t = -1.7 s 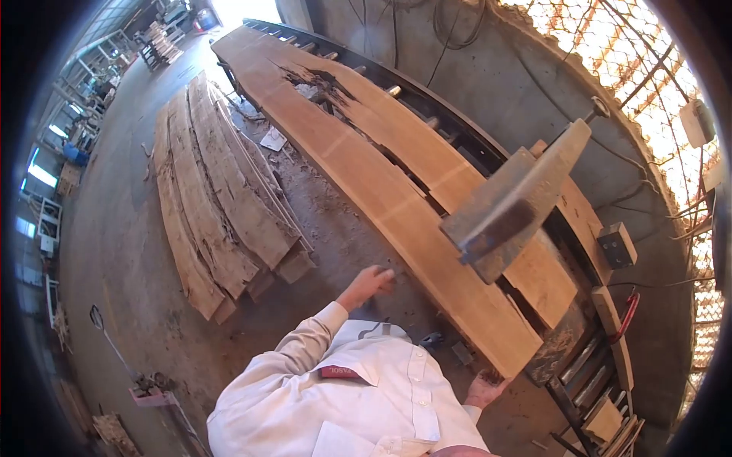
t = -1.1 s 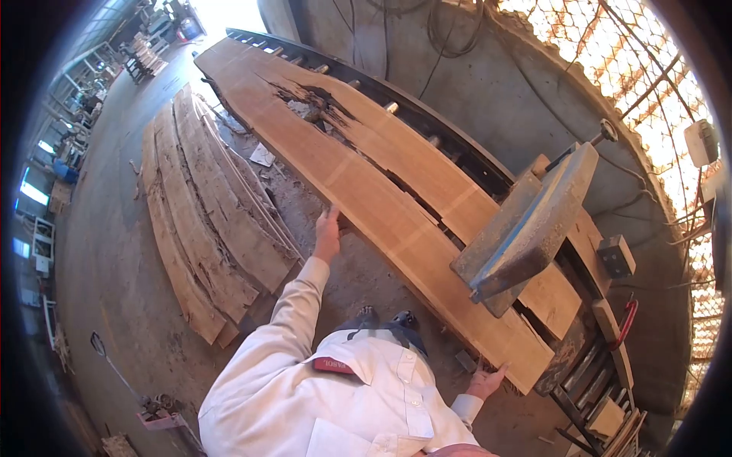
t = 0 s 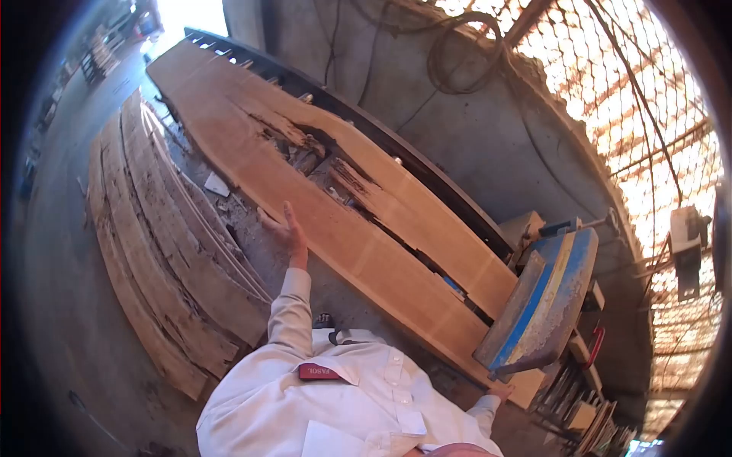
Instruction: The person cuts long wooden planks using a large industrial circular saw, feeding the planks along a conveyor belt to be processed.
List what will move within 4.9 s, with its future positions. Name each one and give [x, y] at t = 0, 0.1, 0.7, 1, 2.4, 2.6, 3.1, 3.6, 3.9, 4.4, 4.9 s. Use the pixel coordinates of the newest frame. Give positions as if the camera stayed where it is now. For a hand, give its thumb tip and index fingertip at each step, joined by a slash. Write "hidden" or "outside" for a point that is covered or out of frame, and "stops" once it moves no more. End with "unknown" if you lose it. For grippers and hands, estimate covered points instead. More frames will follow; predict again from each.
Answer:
long split wooden plank: [360, 217] [366, 205] [421, 257] [424, 255] [467, 292] [470, 300] [471, 311] [534, 379] [535, 375] [535, 372] [534, 369]
left hand: [287, 207]/[259, 211] [295, 196]/[264, 200] [292, 198]/[258, 200] [300, 210]/[273, 220] [399, 306]/[390, 299] [401, 309]/[395, 305] [412, 330]/[408, 328] [358, 428]/[356, 425] [377, 415]/[368, 415] [393, 390]/[386, 391] [397, 399]/[388, 400]
right hand: [515, 384]/[513, 379] [516, 384]/[509, 381] [513, 383]/[501, 395] [518, 383]/[502, 399] [544, 397]/[543, 397] stops

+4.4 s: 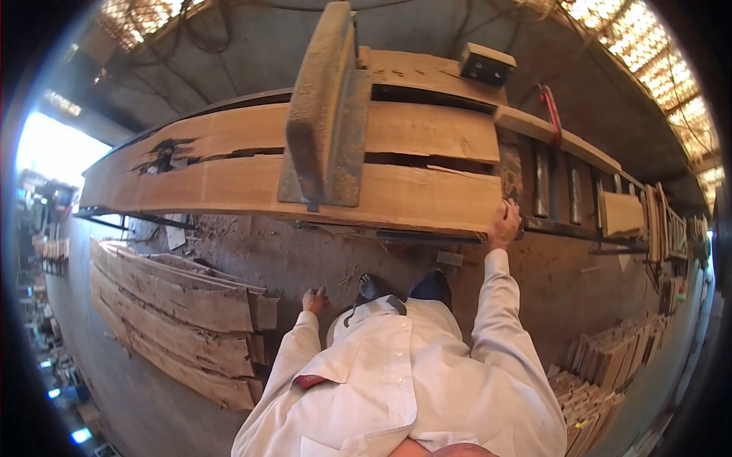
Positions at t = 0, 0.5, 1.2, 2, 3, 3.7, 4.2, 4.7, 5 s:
long split wooden plank: [251, 158] [237, 155] [234, 159] [245, 155] [271, 141] stops
short cut wooden board: hidden hidden hidden [433, 131] [433, 131] [430, 138] [443, 137] [498, 188] [596, 210]
left hand: [323, 287]/[322, 292] [335, 295]/[333, 301] [327, 287]/[327, 293] [327, 294]/[325, 300] [351, 296]/[347, 304] [359, 284]/[355, 290] [355, 288]/[348, 295] [354, 281]/[347, 285] [364, 263]/[359, 269]

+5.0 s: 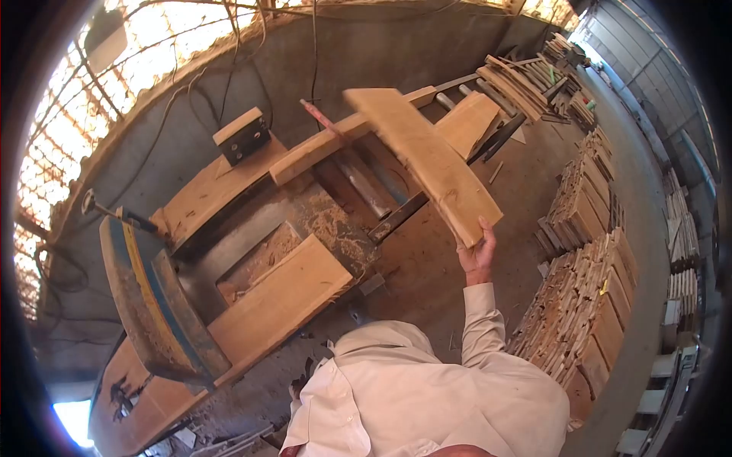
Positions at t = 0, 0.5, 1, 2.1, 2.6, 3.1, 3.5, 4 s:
long split wooden plank: [143, 394] [143, 394] [143, 394] [145, 368] [156, 376] [168, 447] outside outside
short cut wooden board: [426, 160] [476, 113] stops
left hand: [295, 370]/[298, 373] [295, 363]/[299, 365] [283, 404]/[289, 398] [311, 402]/[313, 407] [331, 410]/[335, 414] [326, 429]/[331, 428] [258, 454]/[261, 443] [237, 445]/[238, 434]
right hand: [485, 218]/[478, 208] [471, 134]/[454, 145] [338, 236]/[341, 225] [343, 266]/[328, 280] [329, 274]/[319, 278] [342, 299]/[333, 300] [375, 348]/[367, 349] [384, 353]/[380, 345]

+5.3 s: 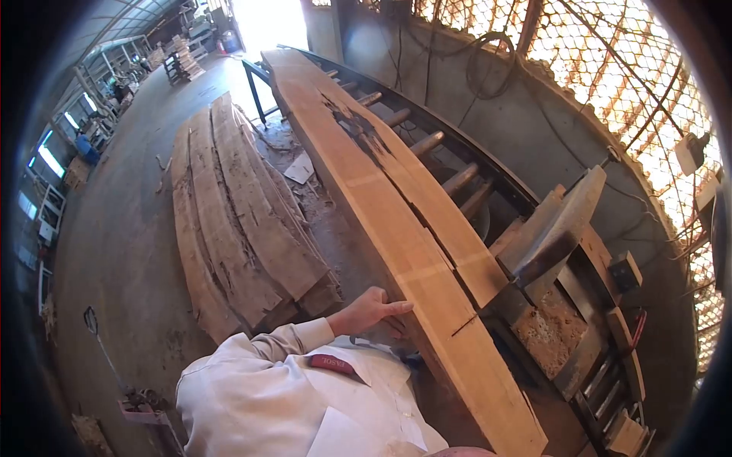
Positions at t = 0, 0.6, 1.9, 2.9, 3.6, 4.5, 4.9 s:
long split wooden plank: [406, 211] [423, 213] [385, 226] [403, 242] [397, 245] [453, 269] [486, 234]
left hand: [414, 304]/[410, 317] [414, 265]/[404, 250] [490, 262]/[471, 262] [355, 276]/[364, 279] [363, 286]/[366, 286] [410, 312]/[410, 312] [420, 256]/[422, 257]
right hand: [523, 398]/[527, 394] [574, 450]/[585, 445] outside [518, 432]/[504, 423] [527, 429]/[517, 435] [567, 421]/[555, 422] [586, 373]/[580, 372]

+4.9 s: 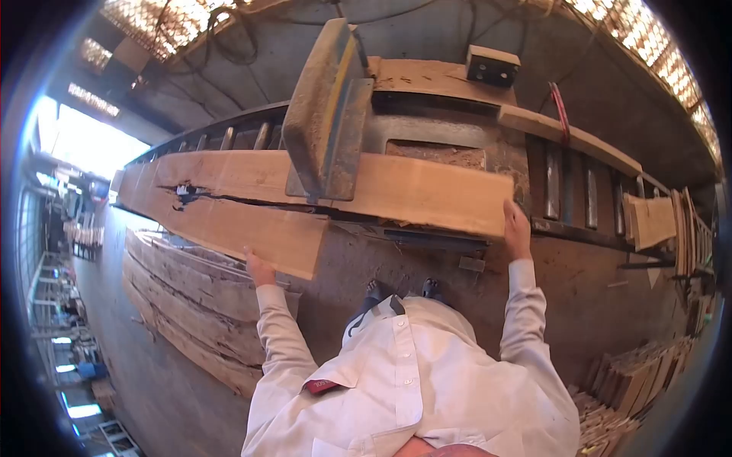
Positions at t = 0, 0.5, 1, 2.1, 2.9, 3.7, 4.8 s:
long split wooden plank: [246, 198] [248, 184] [247, 178] [279, 177] [278, 177] [264, 168] [255, 157]
left hand: [247, 245]/[258, 240] [256, 232]/[260, 226] [257, 216]/[267, 211] [273, 204]/[280, 204] [278, 205]/[285, 202] [275, 204]/[283, 203] [270, 205]/[280, 204]
right hand: [505, 203]/[506, 204] [483, 211]/[499, 189] [488, 189]/[501, 173] [497, 173]/[507, 160] [493, 174]/[505, 158] stops

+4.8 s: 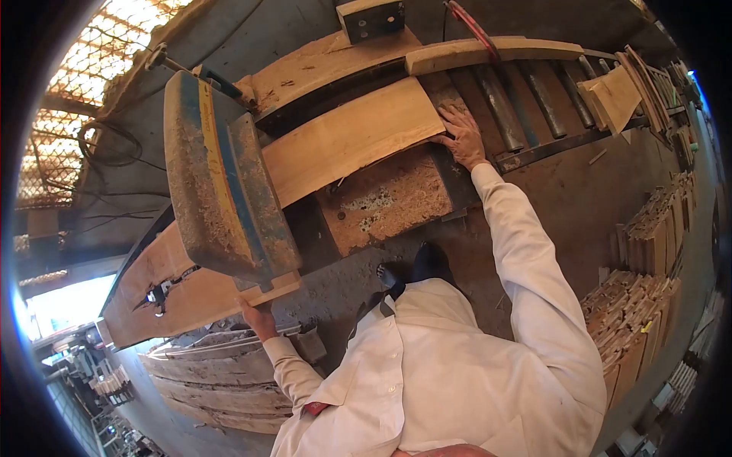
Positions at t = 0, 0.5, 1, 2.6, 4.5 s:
short cut wooden board: hidden hidden [344, 140] [342, 149] [621, 92]
left hand: [236, 298]/[244, 288] [235, 299]/[242, 289] [235, 301]/[243, 288] [254, 283]/[247, 285] [260, 291]/[248, 284]
right hand: [431, 141]/[436, 116] [431, 139]/[433, 115] [431, 138]/[435, 111] [374, 161]/[369, 159] [541, 113]/[553, 104]

